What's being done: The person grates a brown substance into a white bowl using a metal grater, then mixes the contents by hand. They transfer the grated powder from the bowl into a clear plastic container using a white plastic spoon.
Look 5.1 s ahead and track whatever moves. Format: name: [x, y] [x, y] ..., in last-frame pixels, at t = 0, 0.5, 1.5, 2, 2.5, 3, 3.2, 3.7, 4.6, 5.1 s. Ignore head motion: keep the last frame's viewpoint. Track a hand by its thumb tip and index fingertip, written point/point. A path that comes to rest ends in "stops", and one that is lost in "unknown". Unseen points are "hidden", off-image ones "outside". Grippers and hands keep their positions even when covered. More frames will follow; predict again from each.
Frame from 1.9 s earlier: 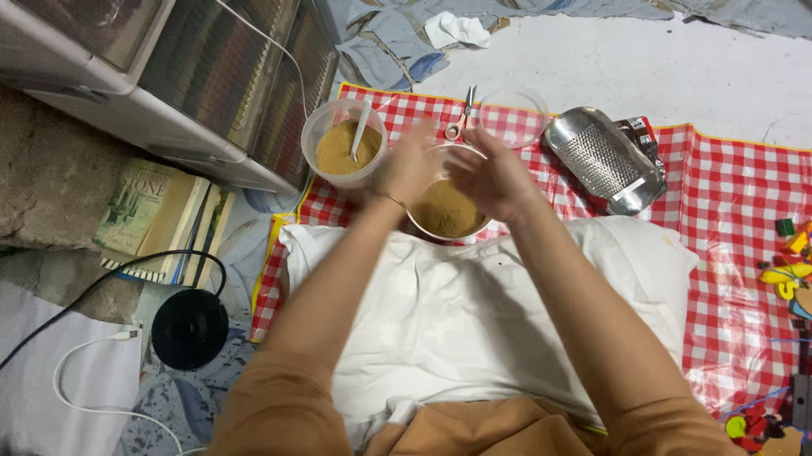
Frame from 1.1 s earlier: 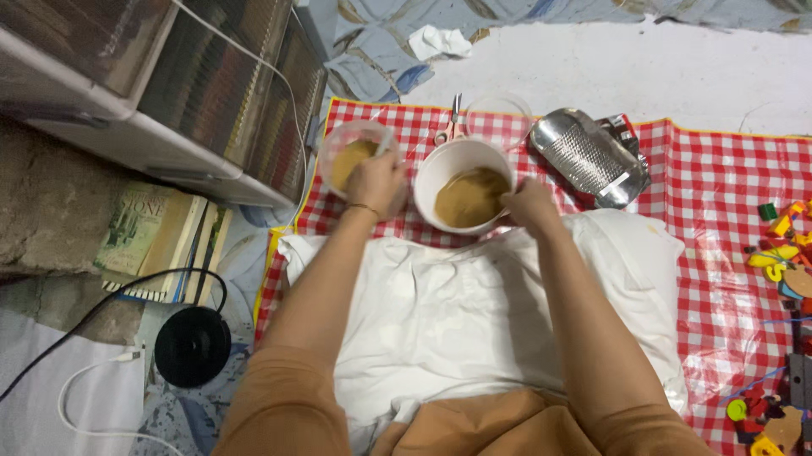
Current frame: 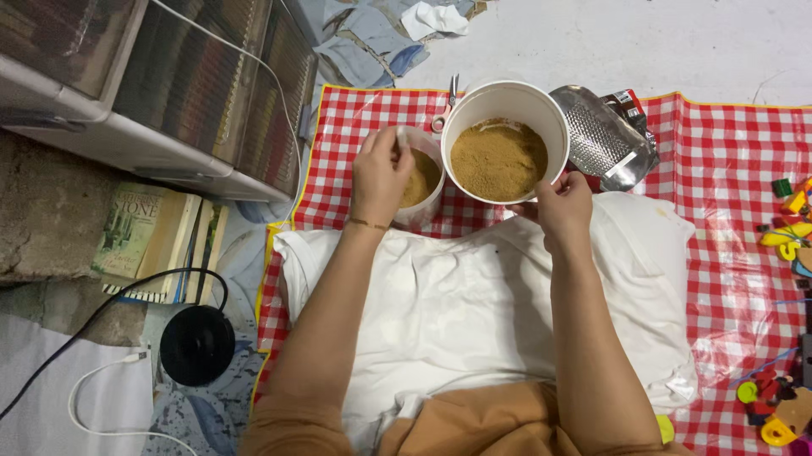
white plastic spoon: [402, 142] [426, 144] [479, 159] [423, 141] [358, 163] [382, 173] [376, 152] [449, 143] [497, 156] [483, 148]
left hand: [407, 147]/[404, 132] [382, 137]/[392, 136] [446, 156]/[456, 158] [380, 147]/[394, 144] [329, 164]/[338, 162] [371, 186]/[372, 172] [347, 159]/[352, 151] [434, 143]/[438, 136] [473, 156]/[481, 153] [448, 153]/[459, 147]

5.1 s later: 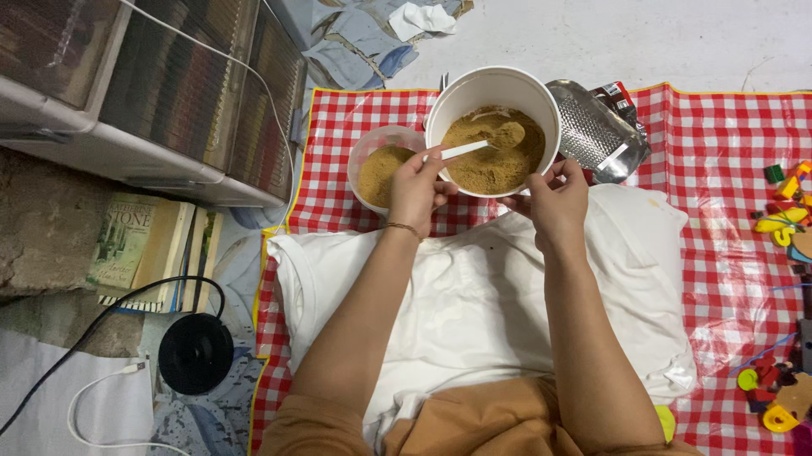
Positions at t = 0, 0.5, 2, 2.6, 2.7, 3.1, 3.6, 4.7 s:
white plastic spoon: [471, 147] [398, 137] [359, 176] [449, 136] [449, 132] [454, 157] [474, 166] [427, 148]
left hand: [436, 153]/[447, 147] [358, 155]/[366, 148] [339, 185]/[340, 175] [434, 162]/[437, 144] [441, 162]/[445, 144] [442, 162]/[444, 158] [453, 167]/[459, 164] [388, 155]/[399, 149]

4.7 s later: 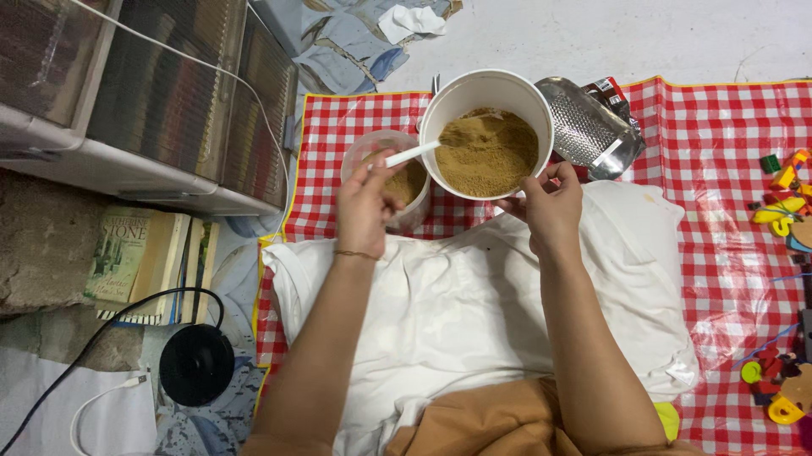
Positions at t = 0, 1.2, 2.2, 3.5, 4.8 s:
white plastic spoon: [419, 151] [354, 182] [446, 155] [479, 155] [341, 175]
left hand: [380, 160]/[391, 153] [339, 201]/[338, 188] [439, 163]/[441, 156] [450, 157]/[460, 152] [323, 187]/[326, 176]

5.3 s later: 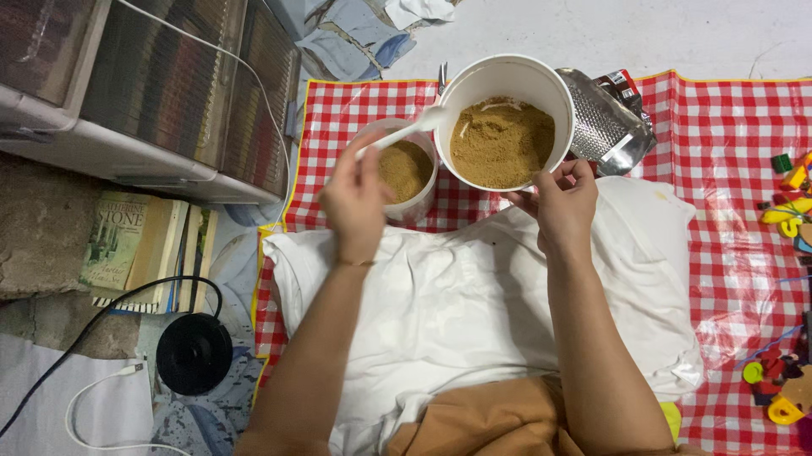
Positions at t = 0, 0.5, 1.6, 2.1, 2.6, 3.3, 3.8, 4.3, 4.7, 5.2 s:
white plastic spoon: [400, 134] [476, 111] [502, 156] [473, 143] [378, 144] [366, 170] [430, 140] [463, 129] [460, 170] [495, 143]
left hand: [376, 154]/[375, 136] [477, 130]/[475, 114] [478, 158]/[487, 153] [437, 152]/[446, 146] [343, 161]/[351, 154] [351, 193]/[349, 175] [411, 159]/[413, 142] [460, 155]/[466, 137] [449, 163]/[448, 164] [460, 147]/[470, 146]

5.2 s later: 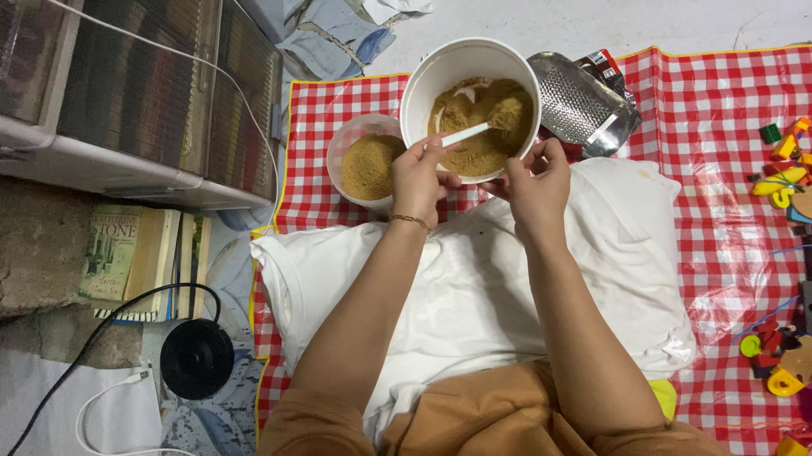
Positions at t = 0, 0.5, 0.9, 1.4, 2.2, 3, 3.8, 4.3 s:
white plastic spoon: [471, 132] [432, 128] [344, 152] [331, 163] [449, 108] [480, 135] [400, 134] [321, 169]
left hand: [435, 138]/[447, 137] [394, 139]/[406, 135] [307, 168]/[319, 162] [313, 188]/[315, 175] [438, 128]/[436, 114] [455, 136]/[463, 131] [363, 150]/[373, 142] [297, 177]/[304, 168]

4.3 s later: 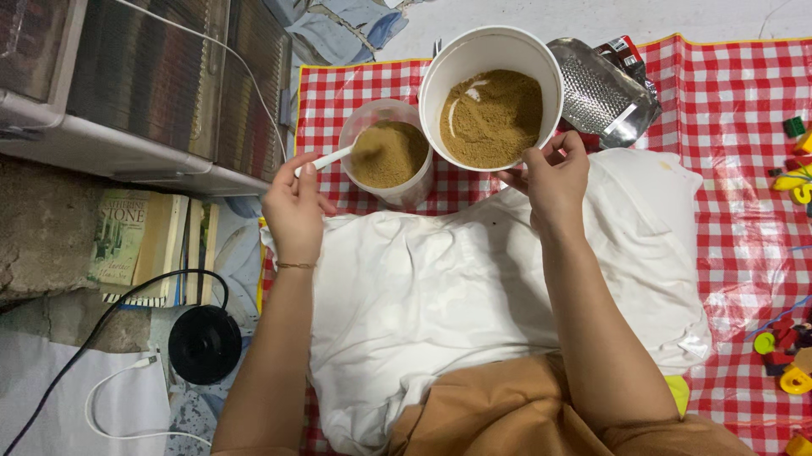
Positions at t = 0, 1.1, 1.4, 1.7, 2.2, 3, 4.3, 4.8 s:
white plastic spoon: [334, 157] [415, 93] [466, 77] [511, 114] [479, 143] [361, 120] [446, 107] [481, 150]
left hand: [310, 165]/[316, 156] [387, 108]/[389, 96] [456, 90]/[459, 76] [482, 125]/[492, 111] [443, 142]/[455, 140] [323, 136]/[332, 129] [448, 137]/[453, 116] [460, 151]/[466, 147]

